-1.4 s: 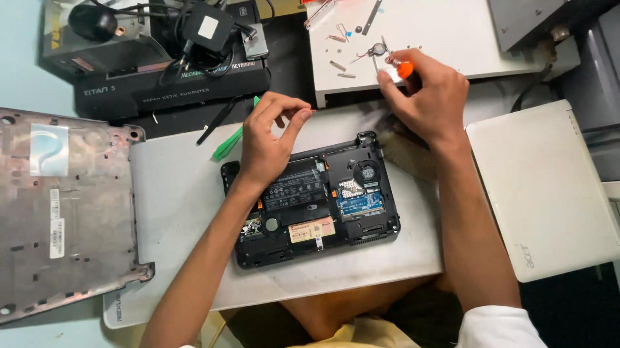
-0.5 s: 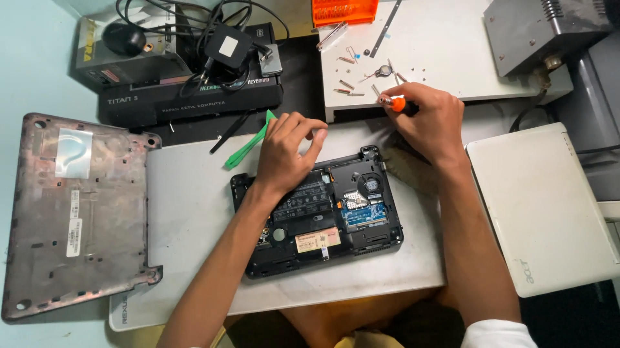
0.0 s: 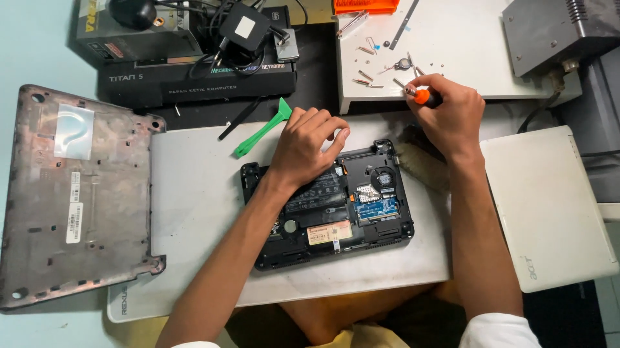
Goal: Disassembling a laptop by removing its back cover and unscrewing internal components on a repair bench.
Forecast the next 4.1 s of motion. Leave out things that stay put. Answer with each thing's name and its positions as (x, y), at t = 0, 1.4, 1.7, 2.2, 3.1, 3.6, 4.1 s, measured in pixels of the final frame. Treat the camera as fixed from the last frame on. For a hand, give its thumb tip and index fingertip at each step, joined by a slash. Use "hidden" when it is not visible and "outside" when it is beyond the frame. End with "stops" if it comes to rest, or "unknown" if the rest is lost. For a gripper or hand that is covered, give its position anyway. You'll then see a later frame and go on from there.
orange and black screwdriver: (422, 97) (381, 115) (383, 123) (380, 119) (379, 118) (391, 146) (364, 174)
metal screwdriver bit: (375, 86) hidden hidden (344, 106) (348, 108) (352, 175) (339, 202)
left hand: (347, 128)/(345, 132) (372, 125)/(374, 84) (366, 119)/(366, 83) (343, 112)/(343, 110) (347, 114)/(347, 112) (327, 113)/(337, 126) (322, 115)/(335, 132)
right hand: (409, 90)/(414, 84) (383, 116)/(375, 95) (378, 118)/(372, 102) (370, 128)/(366, 108) (376, 128)/(369, 103) (380, 141)/(384, 143) (351, 185)/(356, 180)

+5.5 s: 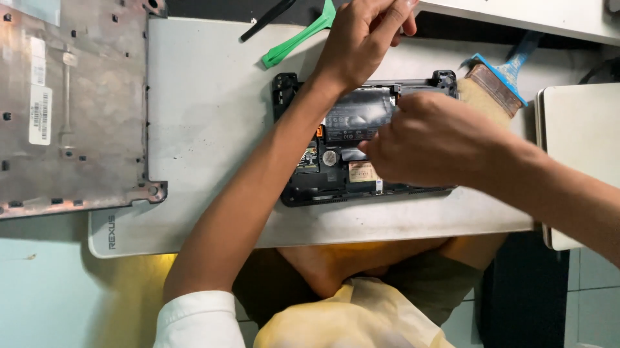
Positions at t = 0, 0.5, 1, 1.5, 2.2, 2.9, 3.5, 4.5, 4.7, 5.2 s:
orange and black screwdriver: hidden (409, 132) (402, 136) hidden hidden hidden hidden hidden hidden (396, 131)
left hand: (414, 1)/(411, 35) (415, 7)/(415, 35) (417, 4)/(416, 38) outside/(414, 39) (411, 2)/(407, 37) (406, 14)/(406, 40) (408, 10)/(406, 39) (411, 7)/(408, 40) (410, 6)/(406, 37) (412, 0)/(407, 36)
right hand: (378, 134)/(403, 144) (387, 112)/(403, 118) (396, 140)/(412, 131) (405, 139)/(428, 151) (400, 141)/(415, 156) (376, 130)/(410, 143) (414, 150)/(378, 134) (388, 133)/(417, 145) (390, 129)/(405, 142) (387, 111)/(400, 121)

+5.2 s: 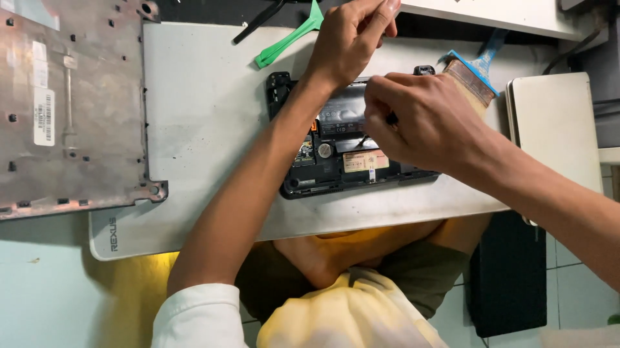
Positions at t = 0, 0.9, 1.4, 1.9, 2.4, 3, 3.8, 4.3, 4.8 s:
orange and black screwdriver: (386, 124) (372, 135) (391, 124) (376, 130) (380, 130) (398, 119) (456, 42) (434, 51) (439, 45)
metal screwdriver bit: (360, 145) (363, 145) (361, 144) (367, 141) (367, 141) (362, 142) (403, 31) (406, 30) (404, 23)
left hand: (392, 6)/(389, 38) (395, 8)/(390, 41) (393, 15)/(390, 40) (397, 9)/(393, 41) (396, 9)/(393, 40) (391, 7)/(388, 41) (388, 19)/(397, 30) (415, 25)/(412, 27) (408, 14)/(401, 28)
right hand: (376, 106)/(389, 114) (371, 125)/(394, 115) (366, 133)/(396, 130) (382, 130)/(400, 124) (386, 128)/(388, 115) (401, 123)/(413, 119) (439, 52)/(447, 33) (420, 55)/(427, 37) (437, 46)/(429, 30)

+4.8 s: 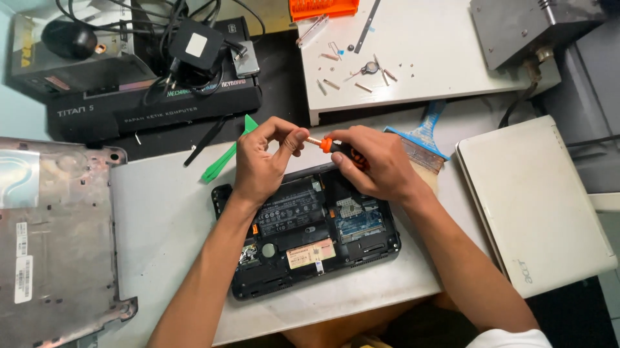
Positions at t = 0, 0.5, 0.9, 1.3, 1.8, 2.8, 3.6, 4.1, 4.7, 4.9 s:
orange and black screwdriver: (339, 149) (335, 146) (329, 144) (327, 144) (325, 144) (340, 165) (369, 113) (351, 42) (365, 120) (364, 123)
metal screwdriver bit: (304, 137) (303, 136) (303, 132) (301, 130) (298, 130) (318, 141) (347, 96) stops
metal screwdriver bit: (329, 56) (329, 56) (329, 56) (329, 56) (329, 56) (329, 56) (329, 56) (325, 81) (320, 117) (318, 130)
left hand: (306, 129)/(306, 139) (315, 143)/(316, 135) (302, 132)/(308, 133) (298, 123)/(306, 126) (297, 121)/(302, 125) (319, 137)/(320, 134) (302, 119)/(315, 131) (294, 118)/(313, 131) (316, 144)/(318, 118) (319, 143)/(317, 121)
right hand: (335, 152)/(328, 137) (336, 149)/(326, 136) (332, 152)/(322, 132) (327, 153)/(321, 132) (325, 153)/(319, 133) (320, 151)/(319, 139) (356, 96)/(360, 91) (344, 55)/(352, 39) (334, 124)/(332, 122) (332, 130)/(330, 130)

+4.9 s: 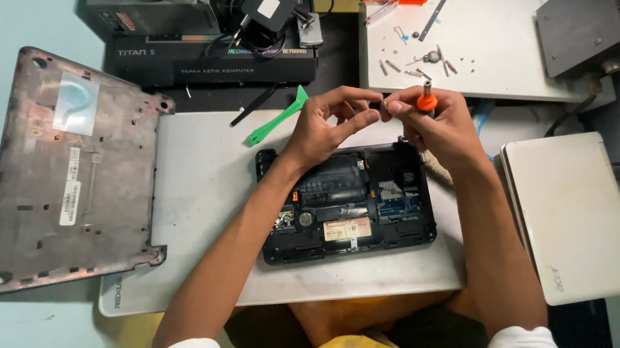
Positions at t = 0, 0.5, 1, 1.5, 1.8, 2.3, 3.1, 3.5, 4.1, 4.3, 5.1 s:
orange and black screwdriver: (427, 102) (410, 108) (384, 112) (382, 116) (382, 111) (388, 105) (401, 126) (392, 184) (340, 212) (339, 213) (353, 201)
metal screwdriver bit: (380, 102) (373, 106) (361, 97) (360, 99) (359, 96) (354, 95) (348, 122) (345, 211) (337, 217) (335, 218) (328, 222)
left hand: (376, 117)/(378, 95) (367, 113)/(368, 106) (358, 104)/(362, 93) (356, 103)/(361, 94) (356, 106)/(361, 95) (351, 103)/(355, 92) (341, 96)/(351, 81) (336, 93)/(353, 94) (337, 98)/(354, 101) stops
right hand: (392, 105)/(389, 106) (380, 118)/(378, 111) (374, 129)/(377, 117) (371, 131)/(372, 115) (372, 129)/(368, 107) (382, 120)/(384, 95) (392, 141)/(391, 116) (392, 201)/(375, 185) (353, 212)/(358, 208) (347, 194)/(383, 206) (338, 207)/(357, 198)

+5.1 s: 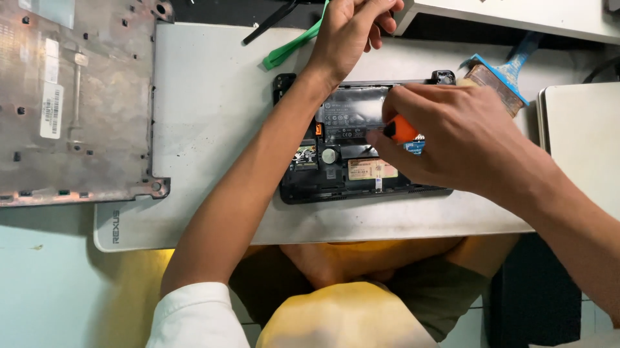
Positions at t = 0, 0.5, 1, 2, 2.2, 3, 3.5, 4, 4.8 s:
orange and black screwdriver: (397, 130) (403, 131) (387, 133) (393, 132) (396, 131) (403, 123) (407, 131) (395, 130) (412, 114)
left hand: outside/(403, 12) outside/(403, 12) outside/(404, 12) outside/(403, 12) (392, 1)/(404, 10) outside/(406, 11) outside/(407, 10) outside/(405, 6) outside
right hand: (379, 136)/(402, 126) (388, 126)/(422, 128) (384, 119)/(402, 110) (394, 133)/(383, 114) (385, 128)/(400, 107) (398, 130)/(397, 107) (393, 130)/(407, 116) (393, 110)/(408, 105) (398, 124)/(409, 101)

